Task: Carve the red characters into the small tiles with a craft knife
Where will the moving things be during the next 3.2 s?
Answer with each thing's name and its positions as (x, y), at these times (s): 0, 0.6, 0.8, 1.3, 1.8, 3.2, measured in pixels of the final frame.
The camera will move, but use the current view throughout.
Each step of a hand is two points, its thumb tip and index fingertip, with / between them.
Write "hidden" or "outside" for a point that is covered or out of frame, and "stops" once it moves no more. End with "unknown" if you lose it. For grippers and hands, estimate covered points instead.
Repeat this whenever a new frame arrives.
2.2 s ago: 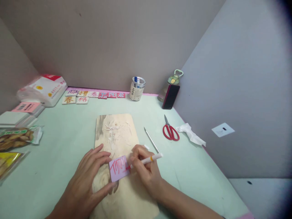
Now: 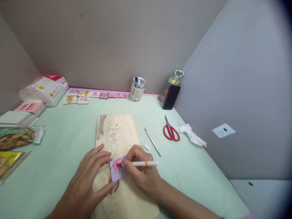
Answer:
white marker with red tip: (139, 164) (140, 166) (138, 166) (138, 167) (151, 155) (159, 133)
left hand: (113, 177)/(111, 160) (114, 179)/(111, 161) (114, 179)/(112, 160) (113, 178)/(111, 161) (112, 177)/(111, 160) (108, 173)/(108, 159)
right hand: (124, 159)/(129, 167) (125, 162)/(131, 171) (122, 162)/(128, 169) (123, 165)/(130, 173) (137, 148)/(135, 151) (156, 137)/(154, 137)

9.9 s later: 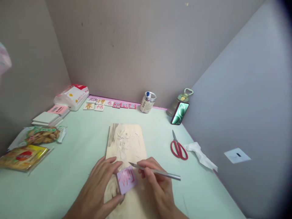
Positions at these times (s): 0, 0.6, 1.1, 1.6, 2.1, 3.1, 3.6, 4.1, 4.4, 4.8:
silver craft knife: (155, 172) (153, 178) (149, 187) (153, 182) (151, 196) (148, 195) (148, 198) (148, 202) stops
left hand: (115, 186)/(119, 164) (118, 189)/(120, 163) (114, 183)/(124, 164) (114, 181)/(129, 162) (116, 184)/(125, 163) stops
right hand: (146, 167)/(138, 166) (138, 171)/(140, 176) (133, 178)/(136, 187) (135, 176)/(136, 182) (133, 187)/(136, 195) (131, 185)/(134, 193) (131, 188)/(132, 194) (130, 190)/(131, 197) (131, 191)/(132, 198) (132, 193)/(133, 200)

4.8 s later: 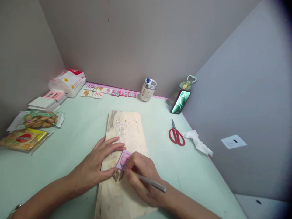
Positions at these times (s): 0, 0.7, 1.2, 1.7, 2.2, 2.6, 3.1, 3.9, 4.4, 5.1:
purple tile with red character: (124, 161) (124, 161) (125, 161) (125, 158) (125, 159) (123, 171) stops
silver craft knife: (145, 179) (146, 180) (147, 180) (148, 185) (155, 163) (156, 164) (151, 163) stops
left hand: (113, 164)/(124, 147) (113, 164)/(123, 147) (113, 164)/(123, 148) (112, 161)/(123, 145) (113, 161)/(120, 145) (109, 170)/(125, 152) (116, 175)/(123, 153) (117, 173)/(120, 159) stops
right hand: (130, 171)/(131, 176) (131, 173)/(132, 177) (132, 174)/(133, 179) (131, 181)/(135, 186) (140, 154)/(140, 162) (140, 158)/(143, 166) (134, 158)/(132, 161) (134, 160)/(137, 165) (133, 159)/(138, 165) (134, 159)/(140, 165)

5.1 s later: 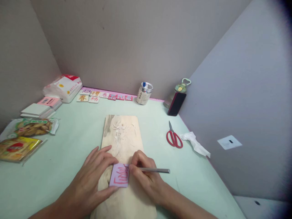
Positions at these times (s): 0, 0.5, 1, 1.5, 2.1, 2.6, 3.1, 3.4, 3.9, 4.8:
purple tile with red character: (120, 175) (119, 175) (122, 175) (125, 176) (124, 172) stops
silver craft knife: (148, 170) (149, 169) (148, 170) (147, 170) (147, 173) (148, 178) (149, 181) (149, 181) (150, 185) (152, 188)
left hand: (116, 180)/(117, 165) (115, 180)/(117, 165) (116, 186)/(116, 168) (116, 177)/(124, 161) (123, 180)/(120, 167) (120, 178)/(121, 165) stops
right hand: (131, 164)/(137, 171) (132, 164)/(137, 171) (131, 165)/(136, 172) (131, 166)/(137, 172) (129, 168)/(135, 173) (130, 170)/(135, 177) (131, 172)/(136, 179) (131, 172)/(137, 179) (132, 175)/(137, 182) (133, 180)/(142, 185)

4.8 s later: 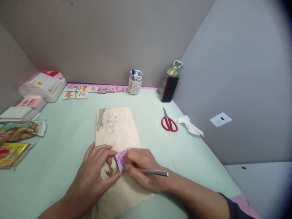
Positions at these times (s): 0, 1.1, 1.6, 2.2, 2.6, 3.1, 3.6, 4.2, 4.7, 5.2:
purple tile with red character: (122, 159) (116, 161) (115, 164) (116, 164) (116, 163) (115, 164) (116, 163) (114, 159) (112, 160) (111, 160)
silver craft knife: (147, 171) (148, 166) (148, 166) (149, 167) (150, 170) (150, 171) (150, 172) (148, 192) (147, 165) (147, 157)
left hand: (118, 168)/(116, 156) (118, 171)/(116, 147) (117, 172)/(118, 151) (117, 171)/(117, 151) (117, 172)/(117, 151) (117, 172)/(117, 151) (117, 171)/(117, 151) (116, 167)/(113, 149) (111, 168)/(110, 150) (113, 167)/(109, 149)
right hand: (129, 167)/(137, 169) (130, 161)/(135, 164) (128, 161)/(135, 165) (127, 161)/(134, 165) (127, 163)/(134, 167) (128, 165)/(135, 168) (127, 166)/(135, 169) (124, 171)/(130, 177) (125, 165)/(134, 166) (126, 157)/(134, 158)

